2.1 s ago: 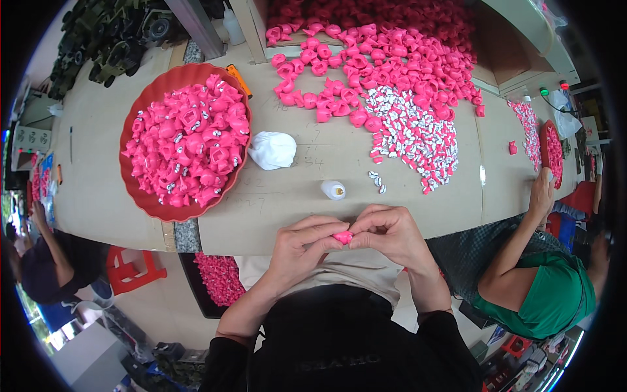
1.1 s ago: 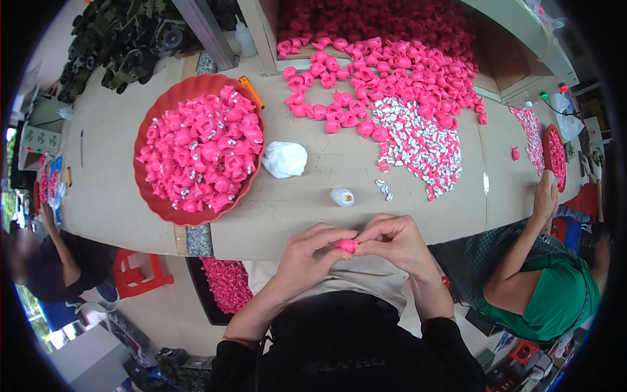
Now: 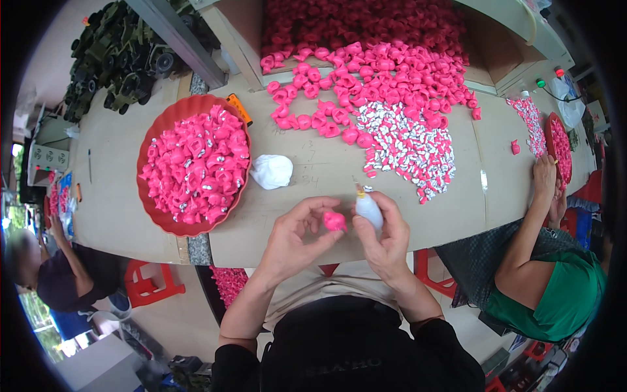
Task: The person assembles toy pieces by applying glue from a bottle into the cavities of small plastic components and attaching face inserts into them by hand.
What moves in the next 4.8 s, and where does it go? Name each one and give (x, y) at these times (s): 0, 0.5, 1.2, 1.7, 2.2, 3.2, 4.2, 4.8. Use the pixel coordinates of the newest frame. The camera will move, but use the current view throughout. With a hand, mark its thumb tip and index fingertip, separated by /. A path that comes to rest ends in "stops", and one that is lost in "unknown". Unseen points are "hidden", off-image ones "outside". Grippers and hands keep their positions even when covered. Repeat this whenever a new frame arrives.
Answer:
small glue bottle with yellow nozzle: (368, 211) (372, 249) (367, 249) (368, 247) (369, 245) (329, 204) stops
pink plastic toy shell: (334, 221) (313, 231) (315, 230) (312, 230) (314, 231) (328, 246) (336, 245) (342, 242)
small white face insert: (376, 203) (376, 203) (376, 203) (376, 203) (376, 203) (376, 203) (346, 242) hidden
left hand: (335, 231)/(334, 206) (319, 241)/(316, 220) (321, 241)/(320, 224) (317, 238)/(318, 224) (320, 241)/(318, 221) (330, 260)/(328, 238) (336, 251)/(338, 235) (338, 246)/(343, 229)
right hand: (355, 221)/(364, 196) (359, 254)/(366, 230) (356, 255)/(361, 233) (358, 254)/(364, 232) (359, 252)/(365, 231) (387, 215)/(391, 206) (353, 240)/(349, 237) (349, 243)/(348, 238)

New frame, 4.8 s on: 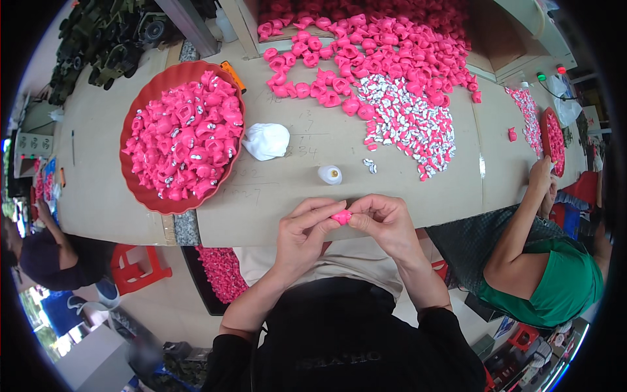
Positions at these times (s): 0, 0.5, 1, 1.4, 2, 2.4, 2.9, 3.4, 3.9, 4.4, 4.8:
small glue bottle with yellow nozzle: (330, 174) (330, 174) (330, 174) (331, 173) (397, 193) (381, 218) (371, 223) (368, 224) (371, 223) (374, 219) (352, 190)
pink plastic toy shell: (329, 100) (329, 100) (329, 100) (329, 100) (331, 154) (318, 201) (319, 203) (320, 203) (317, 201) (318, 202) (312, 213)
left hand: (336, 221)/(342, 203) (335, 222)/(339, 203) (324, 221)/(326, 203) (280, 131)/(278, 111) (329, 156)/(331, 137) (324, 213)/(318, 190) (325, 213)/(316, 192) (324, 213)/(320, 195) (323, 211)/(318, 194) (326, 213)/(319, 194) (318, 224)/(312, 205)
right hand: (348, 218)/(347, 213) (349, 216)/(345, 212) (347, 218)/(345, 212) (330, 184)/(336, 162) (377, 199)/(386, 174) (365, 223)/(377, 198) (361, 231)/(365, 208) (360, 231)/(365, 210) (361, 232)/(367, 210) (365, 226)/(369, 206) (350, 198)/(356, 178)

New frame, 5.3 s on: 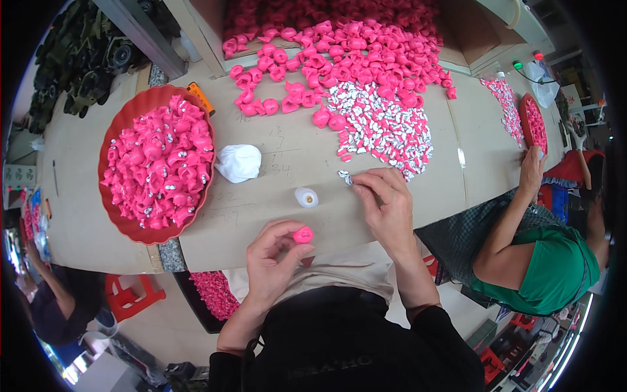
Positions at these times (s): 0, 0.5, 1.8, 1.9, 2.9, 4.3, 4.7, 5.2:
small glue bottle with yellow nozzle: (307, 198) (307, 198) (307, 198) (307, 198) (309, 200) (363, 235) (355, 231) (355, 231)
pink plastic toy shell: (303, 235) (310, 228) (325, 236) (324, 235) hidden (217, 202) stops
pink plastic toy shell: (321, 118) (321, 118) (321, 118) (321, 118) (321, 118) (297, 219) stops
small white face insert: (349, 180) (337, 205) (330, 233) (329, 232) hidden hidden hidden hidden
left hand: (308, 245)/(302, 227) (315, 240)/(307, 220) (322, 242)/(321, 228) (322, 242)/(320, 228) (198, 188)/(176, 161) (307, 230)/(301, 205) stops
right hand: (359, 188)/(358, 179) (344, 205)/(341, 197) (330, 236)/(329, 230) (330, 235)/(328, 230) (311, 212)/(313, 188) (349, 242)/(355, 216) (344, 240)/(349, 217) (345, 238)/(350, 216)

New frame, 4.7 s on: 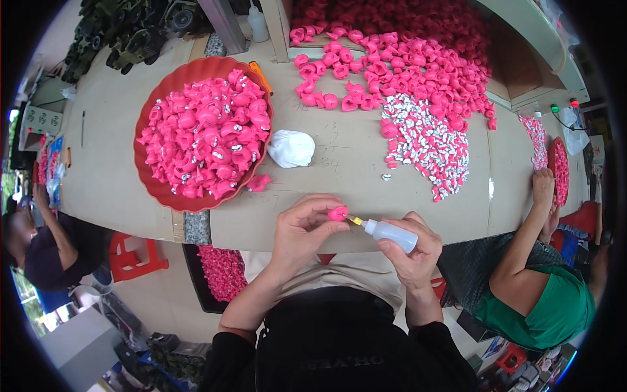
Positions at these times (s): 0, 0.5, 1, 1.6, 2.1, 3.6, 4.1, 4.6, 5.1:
small glue bottle with yellow nozzle: (392, 235) (392, 235) (393, 233) (363, 194) (353, 190) (353, 190) (353, 190) (353, 190) (351, 195)
pink plastic toy shell: (259, 182) (259, 182) (259, 182) (259, 182) (259, 182) (259, 182) (259, 182) (259, 182) (275, 188)
pink plastic toy shell: (338, 214) (335, 212) (336, 212) (314, 211) (336, 228) (359, 240) (360, 243) hidden hidden
small white face insert: (386, 176) (386, 176) (386, 176) (386, 176) (386, 177) (366, 238) (366, 242) hidden hidden
left hand: (343, 226)/(341, 203) (340, 223)/(339, 202) (340, 224)/(338, 203) (319, 221)/(316, 202) (338, 241)/(338, 221) (352, 244)/(363, 230) (352, 243)/(364, 234) (281, 188)/(268, 165) (277, 189)/(264, 170)
right hand: (376, 242)/(386, 221) (378, 241)/(387, 221) (379, 239)/(389, 219) (359, 205)/(366, 185) (392, 184)/(396, 176) (366, 244)/(364, 237) (366, 246)/(365, 241) (372, 242)/(374, 233) (344, 204)/(352, 181)

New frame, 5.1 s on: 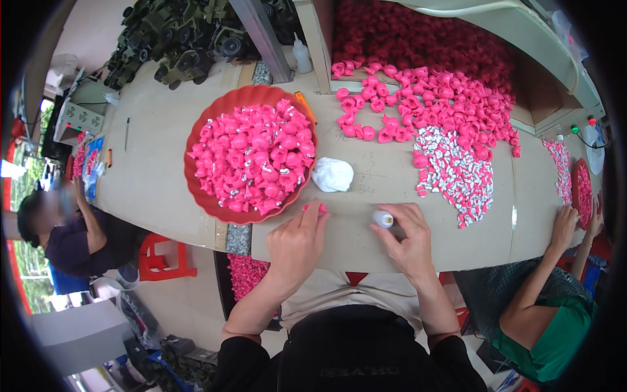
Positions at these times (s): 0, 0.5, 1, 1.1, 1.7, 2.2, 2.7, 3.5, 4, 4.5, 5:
small glue bottle with yellow nozzle: (383, 219) (385, 220) (388, 222) (388, 222) (439, 229) (428, 245) (414, 254) (410, 254) (414, 252) stops
pink plastic toy shell: (420, 161) (420, 161) (420, 161) (420, 161) (399, 193) (378, 223) (365, 230) stops
left hand: (317, 210)/(306, 191) (277, 144)/(272, 120) (234, 127)/(227, 111) (246, 143)/(236, 122) (417, 167)/(423, 154) (380, 230)/(381, 215) (370, 240)/(367, 223) stops

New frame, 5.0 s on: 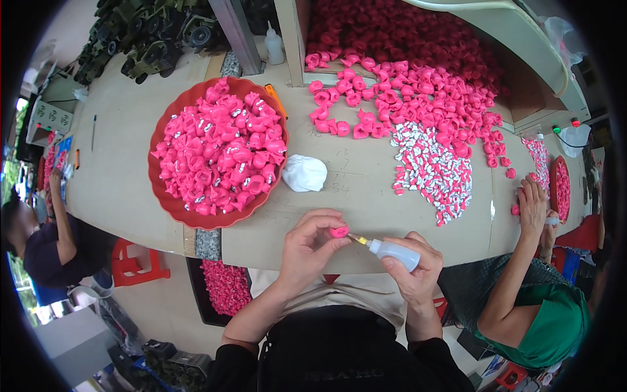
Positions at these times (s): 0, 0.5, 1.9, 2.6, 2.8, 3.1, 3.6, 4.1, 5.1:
small glue bottle with yellow nozzle: (395, 254) (363, 209) (364, 210) (364, 210) (364, 210) (364, 210) (395, 228) (396, 261) (393, 261)
pink plastic toy shell: (339, 231) (334, 246) (361, 252) (364, 254) (361, 253) hidden hidden hidden hidden
pink plastic toy shell: (343, 128) (343, 128) (343, 128) (343, 128) (343, 128) (343, 128) (354, 176) (345, 235) (345, 236)
left hand: (345, 241)/(343, 224) (338, 257)/(336, 239) (359, 263)/(363, 241) (355, 257)/(371, 240) (353, 259)/(366, 240) (301, 180)/(298, 148) (351, 186)/(353, 168) (354, 245)/(346, 230) (353, 243)/(346, 230)
right hand: (381, 258)/(389, 240) (365, 221)/(373, 203) (371, 261)/(371, 252) (371, 252)/(370, 248) (370, 253)/(369, 250) (378, 229)/(385, 214) (382, 238)/(390, 219) (382, 267)/(392, 247) (381, 265)/(389, 248)

